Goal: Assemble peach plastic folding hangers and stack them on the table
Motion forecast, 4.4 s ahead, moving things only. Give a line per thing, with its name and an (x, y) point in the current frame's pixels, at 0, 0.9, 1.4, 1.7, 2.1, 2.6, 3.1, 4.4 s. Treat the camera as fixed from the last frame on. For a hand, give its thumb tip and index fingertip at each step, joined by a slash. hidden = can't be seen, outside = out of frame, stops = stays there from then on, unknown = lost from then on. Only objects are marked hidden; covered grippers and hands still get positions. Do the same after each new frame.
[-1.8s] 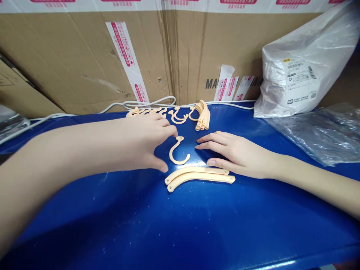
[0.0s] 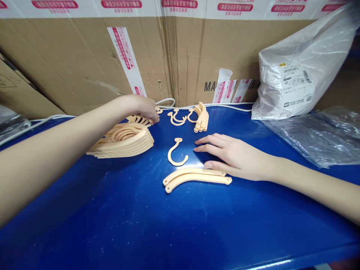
short notched peach hanger end piece: (157, 113) (196, 152) (202, 149) (201, 149) (200, 149) (199, 149) (194, 151) (197, 150)
short notched peach hanger end piece: (132, 116) (132, 116) (132, 116) (132, 116) (135, 117) (132, 115) (116, 91) (195, 156)
left hand: (159, 120)/(151, 117) (190, 142)/(171, 147) (136, 112)/(130, 115) (135, 124)/(132, 123) (133, 127)/(133, 128) (132, 121)/(127, 122) (119, 107)/(109, 109) (185, 155)/(182, 159)
right hand: (204, 167)/(194, 153) (211, 144)/(206, 142) (216, 142)/(210, 142) (214, 142)/(209, 142) (213, 143)/(209, 143) (211, 142)/(207, 142) (207, 144)/(203, 143) (211, 149)/(204, 145)

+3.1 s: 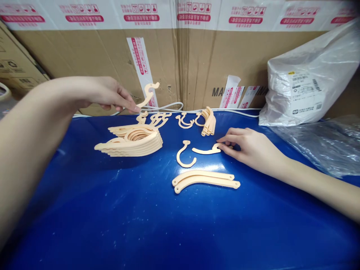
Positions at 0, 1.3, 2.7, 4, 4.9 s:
short notched peach hanger end piece: (148, 95) (214, 155) (215, 149) (213, 150) (209, 151)
left hand: (142, 109)/(131, 111) (201, 155)/(197, 159) (202, 153)/(201, 154) (188, 165)/(188, 165) (182, 160)/(178, 163)
right hand: (220, 146)/(216, 145) (225, 150)/(218, 147) (224, 150)/(217, 146) (224, 146)/(219, 142) (219, 162)/(208, 158)

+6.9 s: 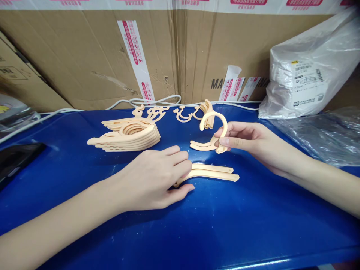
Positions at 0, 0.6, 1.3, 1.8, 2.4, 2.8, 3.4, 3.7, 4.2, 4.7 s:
peach plastic hanger hook: (218, 127) (219, 134) (214, 138) (212, 142) (211, 140) (215, 137) (218, 136) (217, 137) (215, 138) (215, 139)
long curved peach hanger arm: (205, 173) (208, 177) (196, 181) (164, 156) (171, 163) (177, 168) (182, 166) (180, 166) (176, 162) (174, 162)
left hand: (191, 183)/(177, 183) (189, 178)/(174, 180) (187, 149)/(185, 159) (182, 134)/(184, 146) (189, 160)/(183, 162) (193, 165)/(189, 167) (193, 170)/(199, 165) (193, 168)/(200, 163) (189, 166)/(199, 158) (184, 165)/(197, 158)
right hand: (217, 143)/(216, 141) (216, 150)/(215, 146) (215, 154)/(211, 149) (212, 158)/(210, 153) (212, 148)/(208, 145) (215, 148)/(215, 145) (215, 148)/(214, 135) (215, 147)/(212, 134) (212, 150)/(211, 134) (210, 152)/(213, 137)

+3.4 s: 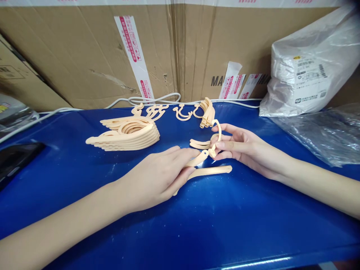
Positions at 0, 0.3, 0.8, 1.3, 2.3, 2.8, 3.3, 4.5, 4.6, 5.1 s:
peach plastic hanger hook: (217, 134) (217, 135) (215, 136) (214, 138) (212, 139) (212, 139) (211, 139) (176, 135) (172, 135) (176, 138)
long curved peach hanger arm: (181, 165) (179, 165) (175, 161) (173, 161) (172, 165) (172, 166) (172, 166) (157, 177) (155, 179) (158, 180)
long curved peach hanger arm: (201, 172) (201, 172) (201, 172) (201, 172) (201, 172) (201, 172) (201, 172) (204, 164) (209, 161) (212, 162)
left hand: (191, 169)/(198, 164) (192, 167)/(199, 162) (187, 165)/(198, 157) (183, 164)/(196, 157) (179, 169)/(193, 160) (179, 170)/(194, 162) (177, 170)/(193, 162) (184, 153)/(185, 149) (183, 151)/(183, 149) (186, 150)/(186, 149)
right hand: (215, 146)/(213, 133) (214, 146)/(211, 132) (211, 148)/(210, 132) (209, 150)/(212, 135) (203, 153)/(212, 134) (205, 152)/(210, 134) (207, 151)/(209, 134) (209, 164)/(201, 168) (211, 160)/(200, 159) (208, 167)/(203, 154)

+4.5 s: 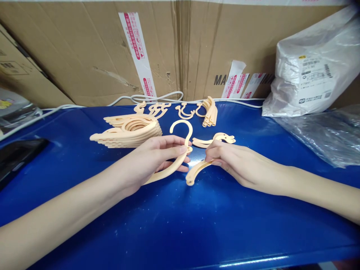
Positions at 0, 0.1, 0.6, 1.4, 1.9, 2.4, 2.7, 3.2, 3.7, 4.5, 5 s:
peach plastic hanger hook: (183, 132) (180, 132) (184, 135) (186, 137) (187, 135) (196, 137) (197, 140) (211, 149) (213, 154) (208, 147) (221, 136)
long curved peach hanger arm: (165, 173) (163, 175) (166, 176) (169, 181) (169, 180) (171, 179) (171, 179) (166, 172) (164, 173) (166, 170) (214, 170)
long curved peach hanger arm: (209, 161) (214, 159) (218, 160) (218, 164) (220, 166) (221, 166) (221, 167) (223, 156) (221, 153) (215, 144) (225, 130)
left hand: (192, 150)/(192, 146) (191, 148)/(191, 146) (193, 146)/(194, 145) (198, 153)/(195, 156) (198, 155)/(193, 157) (199, 157)/(199, 160) (199, 161)/(201, 164) (208, 174)/(203, 172) (206, 179)/(202, 178) (204, 171)/(204, 166) (205, 172)/(204, 170)
right hand: (216, 162)/(208, 165) (218, 157)/(207, 156) (215, 164)/(210, 152) (214, 169)/(211, 157) (217, 172)/(211, 163) (215, 173)/(219, 168) (213, 174)/(223, 169) (211, 169)/(219, 150) (212, 178)/(212, 142) (216, 169)/(205, 158) (232, 143)/(234, 147)

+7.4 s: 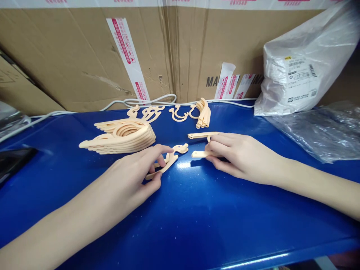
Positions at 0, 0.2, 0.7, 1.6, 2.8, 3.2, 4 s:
peach plastic hanger hook: (210, 139) (211, 138) (222, 134) (217, 135) (223, 137) (221, 138) (217, 142)
long curved peach hanger arm: (218, 155) (218, 153) (217, 153) (214, 155) (221, 158) (219, 162) (215, 167)
long curved peach hanger arm: (214, 134) (213, 134) (220, 126) (214, 127) (219, 127) (218, 128) (214, 132)
short notched peach hanger end piece: (164, 167) (169, 165) (170, 168) (183, 165) (182, 156) (182, 160) (181, 171)
left hand: (159, 171)/(173, 156) (159, 174)/(170, 163) (155, 176)/(173, 171) (186, 166)/(178, 169) (181, 158)/(177, 164) (185, 163)/(181, 172) (193, 179)/(175, 172)
right hand: (209, 157)/(211, 158) (209, 156)/(212, 159) (208, 153)/(208, 152) (204, 161)/(200, 154) (210, 164)/(201, 155) (207, 167)/(199, 158) (203, 172)/(196, 161)

